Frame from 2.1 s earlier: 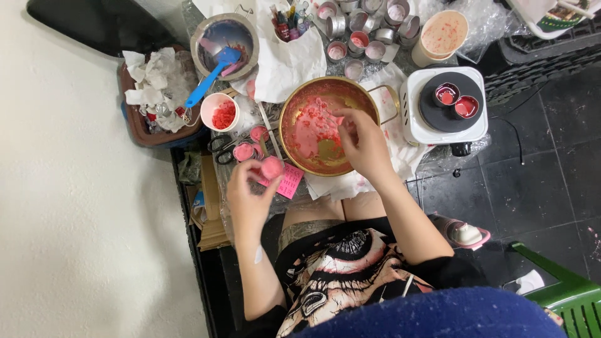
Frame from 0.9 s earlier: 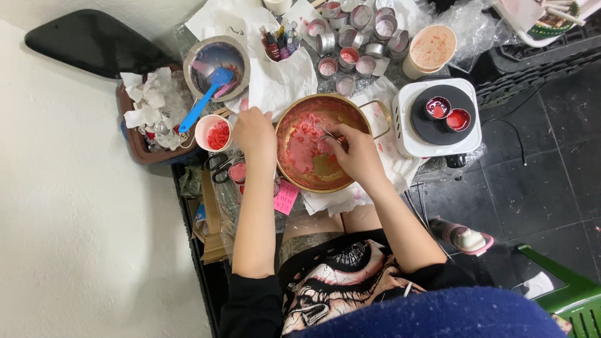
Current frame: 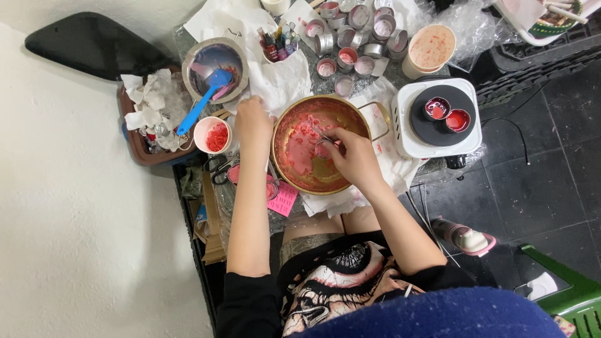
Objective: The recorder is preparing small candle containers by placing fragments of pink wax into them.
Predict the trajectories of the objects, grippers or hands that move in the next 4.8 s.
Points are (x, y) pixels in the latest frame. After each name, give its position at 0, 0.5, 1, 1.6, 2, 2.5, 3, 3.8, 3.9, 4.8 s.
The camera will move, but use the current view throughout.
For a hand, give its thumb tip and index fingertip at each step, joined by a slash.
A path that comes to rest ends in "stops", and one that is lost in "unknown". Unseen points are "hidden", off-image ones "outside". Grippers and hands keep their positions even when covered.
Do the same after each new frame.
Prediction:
tealight tin of solid pink wax: (323, 148) (323, 149) (326, 140) (338, 136) (328, 143) (325, 145) (316, 153) (322, 144) (319, 132) (277, 98)
white paper tissue: (279, 84) (278, 84) (263, 95) (311, 129) (304, 141) (319, 138) (309, 129) (306, 132) (299, 137) (258, 84)
pink-handled needle tool: (328, 138) (328, 139) (335, 134) (346, 118) (341, 132) (332, 139) (320, 148) (328, 138) hidden hidden
left hand: (272, 117)/(260, 104) (259, 110)/(254, 103) (257, 121)/(254, 116) (313, 161)/(316, 142) (274, 143)/(287, 137) (306, 154)/(308, 135) (299, 148)/(303, 139) (305, 149)/(303, 135) (291, 147)/(290, 137) (260, 116)/(265, 101)
right hand: (324, 145)/(325, 133) (324, 146)/(325, 134) (331, 138)/(333, 127) (344, 128)/(344, 118) (337, 139)/(338, 133) (325, 145)/(320, 137) (309, 163)/(308, 136) (311, 159)/(321, 131) (314, 149)/(321, 120) (276, 105)/(281, 89)

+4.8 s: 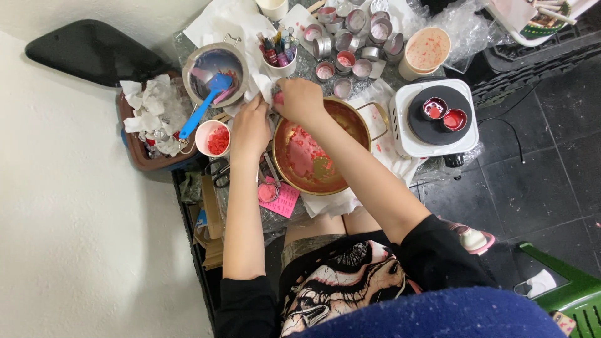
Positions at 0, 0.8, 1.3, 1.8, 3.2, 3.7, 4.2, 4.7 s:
white paper tissue: (259, 84) (262, 91) (274, 96) stops
pink-handled needle tool: hidden (323, 144) (321, 158) (327, 149) (344, 133) (357, 134) (361, 134) (385, 136)
left hand: (262, 116)/(267, 101) (260, 120)/(266, 104) (235, 127)/(237, 109) (225, 164)/(228, 156) (270, 127)/(266, 123) (271, 119)/(265, 119) (275, 136)/(281, 126) (321, 153)/(317, 145)
right hand: (278, 104)/(283, 89) (331, 148)/(313, 139) (326, 157)/(321, 149) (333, 149)/(331, 141) (339, 148)/(335, 137) (348, 143)/(354, 129) (362, 139)/(361, 123) (393, 134)/(382, 132)

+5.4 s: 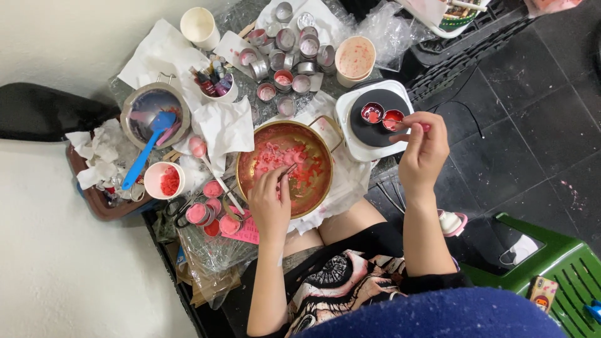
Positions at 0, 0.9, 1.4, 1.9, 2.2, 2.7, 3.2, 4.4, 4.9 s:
small metal tin with red wax: (373, 114) (373, 114) (373, 114) (373, 114) (375, 116) (374, 119) (337, 146) (275, 158) (269, 158)
pink-handled needle tool: (416, 126) (415, 120) (418, 121) (417, 121) (416, 121) (416, 123) (381, 146) (315, 159) (294, 173)
metal tweezers: (286, 172) (356, 120) (359, 114) (365, 112) (365, 113) (364, 116) (326, 146) (261, 165) (256, 167)
left hand: (286, 177)/(283, 168) (352, 126)/(352, 114) (348, 120)/(358, 112) (355, 119)/(354, 118) (356, 120)/(356, 117) (354, 124)/(354, 121) (318, 160)/(322, 148) (256, 170)/(260, 165) (250, 171)/(256, 168)
right hand: (416, 121)/(407, 120) (416, 116)/(407, 113) (417, 116)/(409, 114) (418, 116)/(407, 115) (415, 117)/(406, 117) (416, 119)/(406, 118) (382, 143)/(371, 142) (319, 157)/(310, 157) (297, 173)/(293, 170)

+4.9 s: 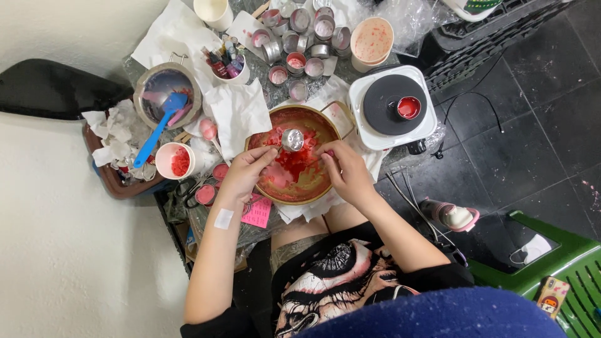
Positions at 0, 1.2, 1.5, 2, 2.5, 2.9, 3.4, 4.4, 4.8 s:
small metal tin with red wax: (292, 140) (283, 105) (276, 71) stops
small metal tin with red wax: (408, 108) (408, 108) (408, 108) (408, 108) (408, 108) (405, 113) (399, 110) (315, 125) (304, 149)
pink-handled needle tool: (321, 156) (318, 156) (323, 158) (326, 156) hidden hidden hidden (352, 160) (345, 162)
metal tweezers: (279, 148) (270, 115) (268, 79) (269, 80) (401, 108) (407, 110) (402, 106) (310, 131) (298, 156)
left hand: (273, 153)/(278, 150) (266, 121)/(272, 117) (270, 80)/(268, 78) (264, 87)/(265, 79) (390, 114)/(397, 108) (399, 112)/(396, 112) (396, 111)/(391, 111) (302, 137)/(304, 131) (295, 160)/(294, 154)
right hand: (324, 156)/(320, 152) (323, 154)/(317, 153) (322, 157)/(317, 155) (326, 157)/(320, 155) (326, 166)/(323, 155) (324, 166)/(325, 153) (329, 167)/(326, 160) (364, 154)/(353, 154) (363, 150)/(351, 152)

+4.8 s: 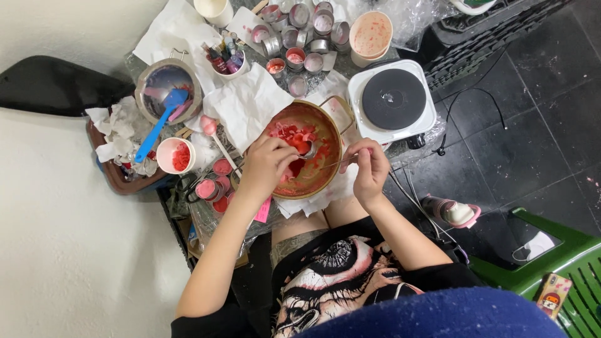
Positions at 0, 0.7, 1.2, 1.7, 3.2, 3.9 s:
small metal tin with red wax: (305, 147) (298, 141) (291, 137) (289, 138) stops
pink-handled needle tool: (346, 161) (334, 158) (329, 157) stops
metal tweezers: (299, 155) (284, 145) (279, 144) (276, 144) stops
left hand: (296, 158)/(295, 152) (281, 149)/(285, 144) (273, 146)/(278, 144) (269, 147)/(275, 147) stops
right hand: (364, 150)/(352, 151) (342, 151)/(333, 153) (331, 154)/(324, 156) stops

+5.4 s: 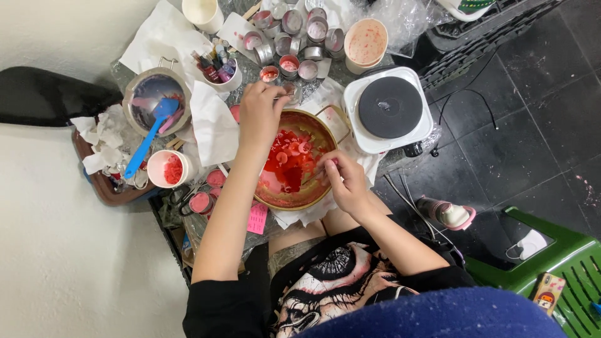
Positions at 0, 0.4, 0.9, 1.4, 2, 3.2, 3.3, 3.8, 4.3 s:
small metal tin with red wax: (269, 75) (269, 75) (267, 75) (286, 130) (281, 136) (271, 129) (268, 123) (262, 73) (267, 79)
metal tweezers: (283, 96) (261, 83) (258, 81) (272, 135) (267, 148) (259, 141) (257, 136) (254, 80) (261, 83)
left hand: (287, 98)/(282, 92) (261, 88)/(258, 81) (262, 86)/(260, 83) (266, 138)/(269, 135) (259, 148)/(265, 151) (251, 145)/(258, 146) (254, 139)/(261, 142) (260, 86)/(253, 81) (264, 85)/(260, 78)

